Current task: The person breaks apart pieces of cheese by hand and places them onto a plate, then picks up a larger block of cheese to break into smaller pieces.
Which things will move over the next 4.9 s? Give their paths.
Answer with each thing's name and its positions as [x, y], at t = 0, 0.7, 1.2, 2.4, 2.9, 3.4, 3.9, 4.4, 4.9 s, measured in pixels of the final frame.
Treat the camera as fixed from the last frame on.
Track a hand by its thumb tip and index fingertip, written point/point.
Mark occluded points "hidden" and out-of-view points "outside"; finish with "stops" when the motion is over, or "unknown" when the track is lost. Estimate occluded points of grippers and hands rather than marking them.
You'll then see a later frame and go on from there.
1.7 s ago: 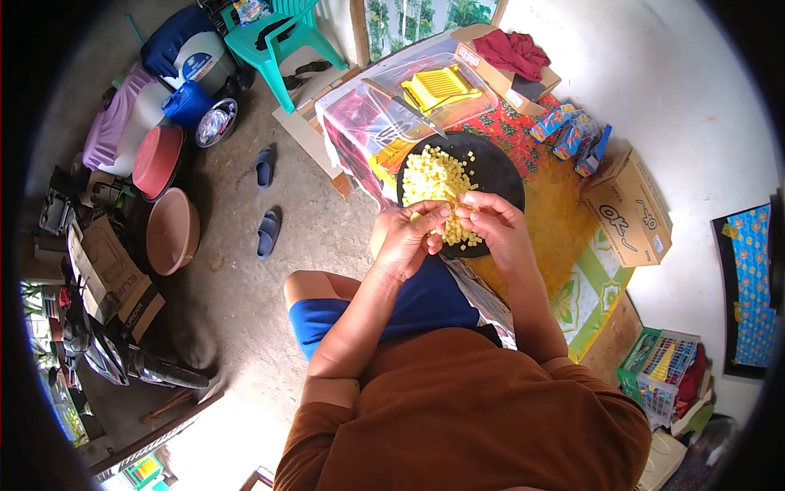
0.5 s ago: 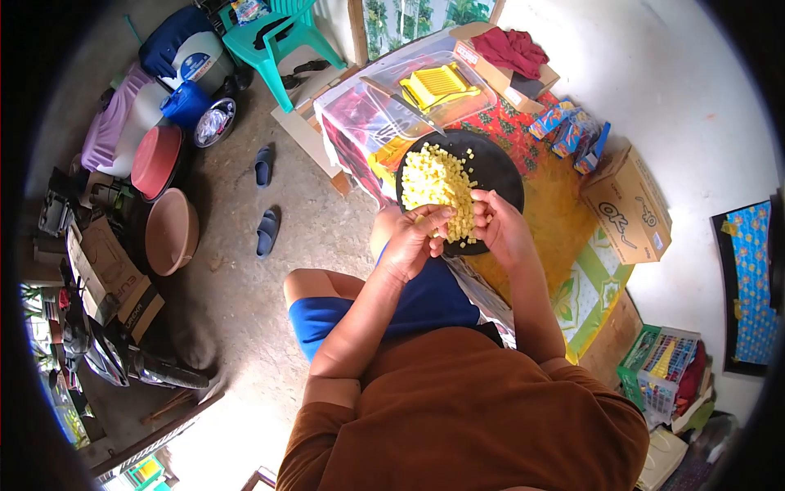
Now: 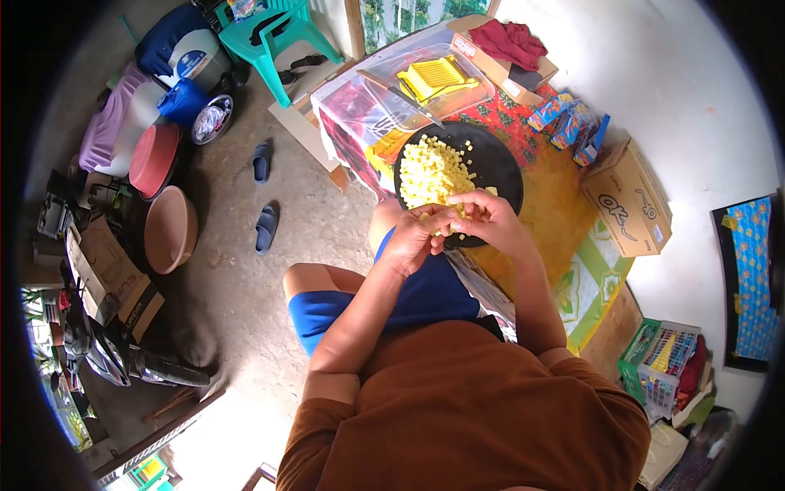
sliced strip of yellow cheese: [438, 232] [437, 230] [436, 225] [421, 215] [411, 211] stops
left hand: [451, 212]/[450, 217] [448, 208]/[454, 216] [444, 200]/[452, 210] [421, 191]/[442, 192] [434, 207]/[436, 199] [433, 202]/[433, 198] [437, 201]/[439, 195] stops
right hand: [457, 224]/[451, 202] [461, 221]/[457, 204] [460, 215]/[457, 202] [474, 181]/[470, 175] [468, 203]/[462, 184] [462, 206]/[462, 191] [458, 207]/[454, 196] stops

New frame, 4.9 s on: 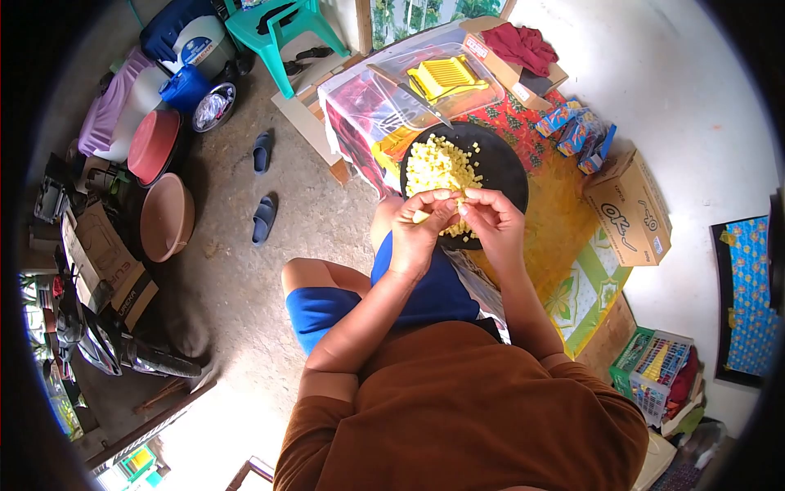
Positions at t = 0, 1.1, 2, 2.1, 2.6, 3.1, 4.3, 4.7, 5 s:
sliced strip of yellow cheese: [420, 216] [418, 212] [442, 225] [443, 226] [446, 229] [448, 230] [445, 235] [447, 235] [442, 230]
left hand: [448, 202]/[450, 195] [443, 203]/[447, 197] [449, 204]/[460, 205] [451, 205]/[462, 206] [453, 204]/[462, 208] [454, 206]/[463, 205] [458, 213]/[460, 220] [455, 209]/[459, 219] [447, 202]/[463, 209]
right hand: [467, 209]/[467, 195] [467, 211]/[464, 202] [472, 212]/[468, 199] [473, 210]/[468, 198] [471, 210]/[467, 199] [467, 217]/[465, 203] [470, 223]/[468, 209] [470, 225]/[470, 211] [486, 203]/[487, 193]

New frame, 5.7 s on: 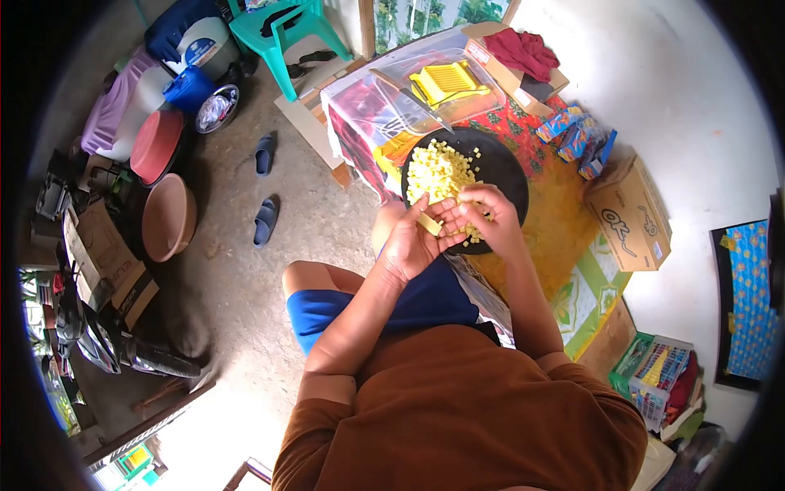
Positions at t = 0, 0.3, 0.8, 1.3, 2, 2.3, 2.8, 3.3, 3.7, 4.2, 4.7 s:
sliced strip of yellow cheese: [429, 223] [433, 225] [425, 227] [441, 213] [445, 213] [446, 214] [447, 215] [447, 216] [446, 216] [457, 222] [458, 223]
left hand: [424, 194]/[457, 203] [426, 192]/[460, 199] [434, 211]/[434, 205] [445, 219]/[449, 206] [445, 220]/[446, 212] [445, 219]/[447, 213] [445, 221]/[447, 214] [445, 221]/[447, 214] [444, 222]/[446, 215] [454, 227]/[458, 218] [449, 223]/[456, 217]
right hand: [467, 209]/[463, 196] [456, 224]/[454, 217] [505, 219]/[505, 216] [508, 221]/[512, 205] [498, 211]/[497, 203] [502, 229]/[506, 228] [496, 239]/[500, 235] [499, 237]/[499, 235] [506, 238]/[504, 235] [473, 226]/[469, 210] [464, 226]/[461, 205]

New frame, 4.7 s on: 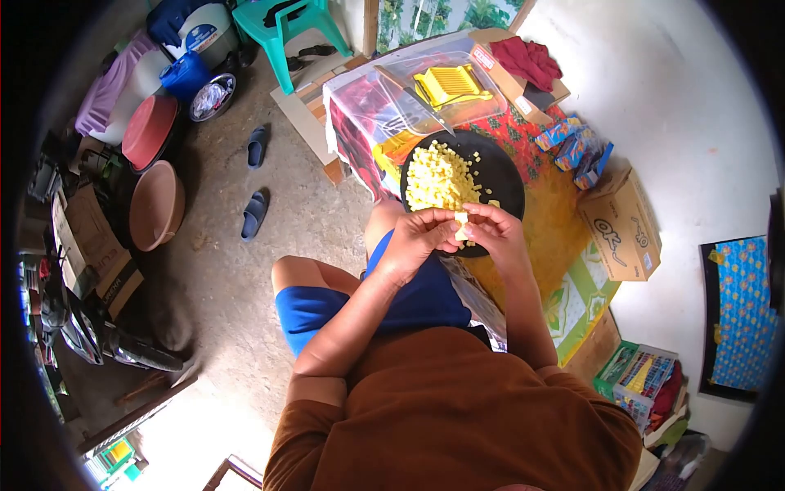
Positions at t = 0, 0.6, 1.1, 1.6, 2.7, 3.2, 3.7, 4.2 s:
sliced strip of yellow cheese: [461, 225] [444, 217] [448, 232] [427, 235] hidden hidden hidden hidden
left hand: [453, 225]/[460, 219] [434, 209]/[451, 211] [446, 217]/[446, 223] [439, 217]/[446, 212] [468, 181]/[460, 177] [461, 174]/[460, 169] [488, 167]/[481, 175] [481, 164]/[472, 176]
right hand: [467, 228]/[465, 207] [472, 216]/[464, 200] [458, 225]/[451, 213] [462, 222]/[462, 206] [485, 183]/[485, 175] [495, 179]/[496, 171] [494, 177]/[496, 167] [490, 176]/[491, 167]

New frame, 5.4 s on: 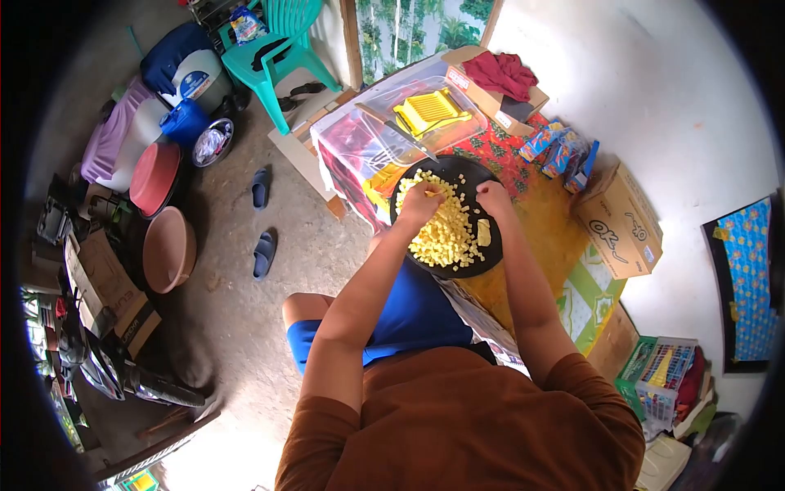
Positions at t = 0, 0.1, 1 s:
sliced strip of yellow cheese: [430, 193] [429, 194] [428, 234]
left hand: [442, 197]/[435, 196] [442, 200]/[435, 194] [427, 229]/[429, 214]
right hand: [475, 192]/[476, 188] [474, 198]/[473, 195] [465, 183]/[461, 172]

